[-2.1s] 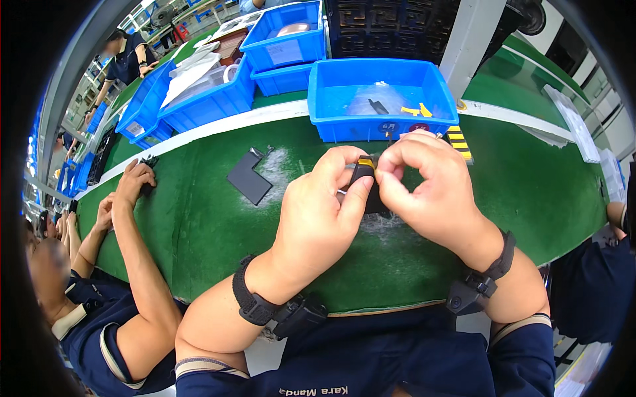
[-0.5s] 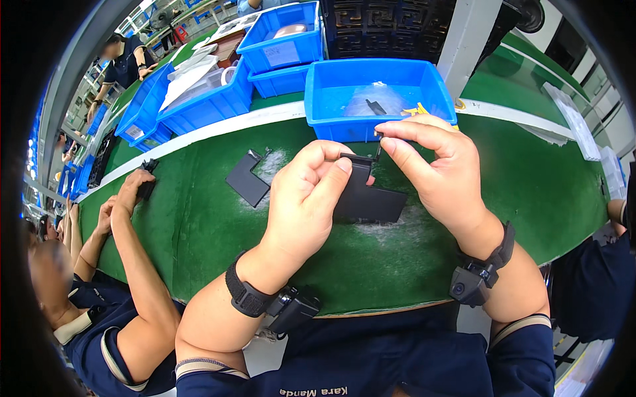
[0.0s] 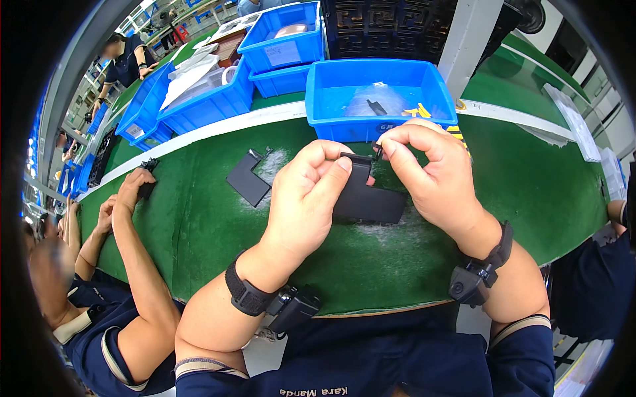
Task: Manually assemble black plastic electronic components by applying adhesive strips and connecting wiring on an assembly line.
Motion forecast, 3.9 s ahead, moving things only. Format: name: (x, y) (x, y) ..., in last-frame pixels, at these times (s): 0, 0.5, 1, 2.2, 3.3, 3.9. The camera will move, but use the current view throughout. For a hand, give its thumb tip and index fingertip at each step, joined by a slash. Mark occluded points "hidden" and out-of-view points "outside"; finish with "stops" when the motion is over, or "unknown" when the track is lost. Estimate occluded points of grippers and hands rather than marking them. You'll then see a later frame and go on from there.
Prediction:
black L-shaped plastic component: (366, 199) (251, 184) (260, 179) (222, 175) stops
left hand: (347, 160)/(357, 159) (251, 141)/(245, 135) (262, 195)/(255, 142) (323, 198)/(319, 164) (402, 257)/(402, 249) (399, 268)/(386, 256)
right hand: (388, 147)/(384, 143) (388, 151)/(381, 143) (381, 162)/(378, 157) (356, 202)/(351, 196) (371, 306)/(343, 308) (376, 328)/(339, 326)

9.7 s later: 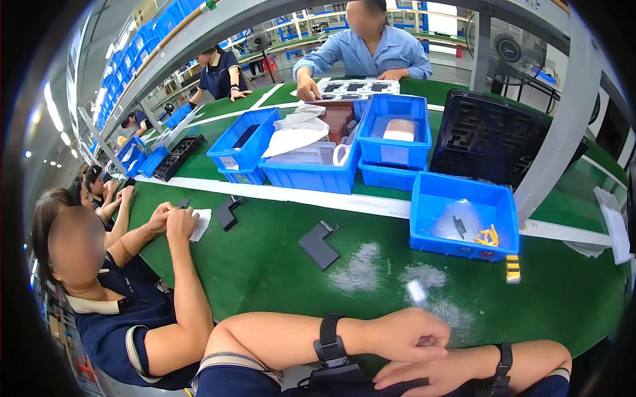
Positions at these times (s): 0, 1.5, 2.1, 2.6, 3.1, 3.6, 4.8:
left hand: (442, 355)/(436, 350) (444, 354)/(437, 350) (444, 357)/(436, 349) (442, 358)/(436, 352) (419, 342)/(428, 338) (425, 378)/(438, 373) unknown
right hand: (409, 396)/(384, 390) outside/(385, 388) outside/(386, 388) outside/(383, 389) outside/(405, 396) (597, 263)/(596, 262) (586, 279)/(591, 273)

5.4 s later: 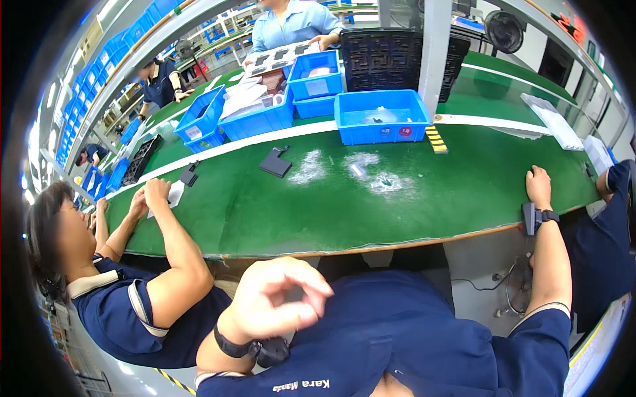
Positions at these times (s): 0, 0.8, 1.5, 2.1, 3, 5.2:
left hand: (315, 325)/(323, 305) (305, 363)/(306, 360) (317, 356)/(315, 353) (326, 347)/(322, 345) (346, 286)/(335, 274) unknown
right hand: (530, 171)/(534, 166) (454, 337)/(455, 332) (434, 292)/(436, 288) (439, 281)/(442, 278) (445, 283)/(444, 279) (578, 225)/(583, 203)

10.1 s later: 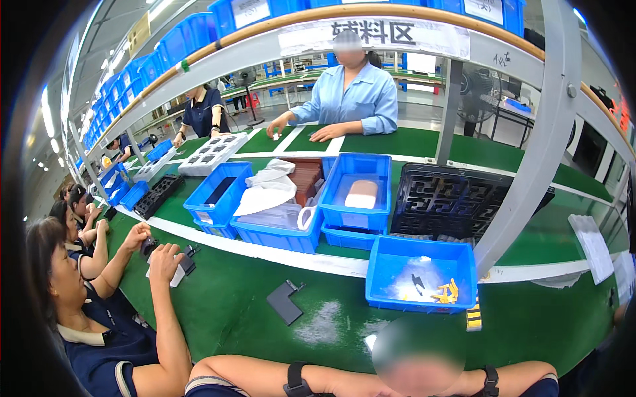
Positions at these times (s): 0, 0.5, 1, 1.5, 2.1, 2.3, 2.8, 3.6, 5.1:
right hand: (401, 389)/(388, 378) (404, 393)/(384, 377) (405, 394)/(387, 376) (405, 395)/(387, 377) (407, 392)/(391, 376) (412, 396)/(394, 377) (409, 394)/(390, 376) (406, 394)/(386, 377) outside/(387, 370)

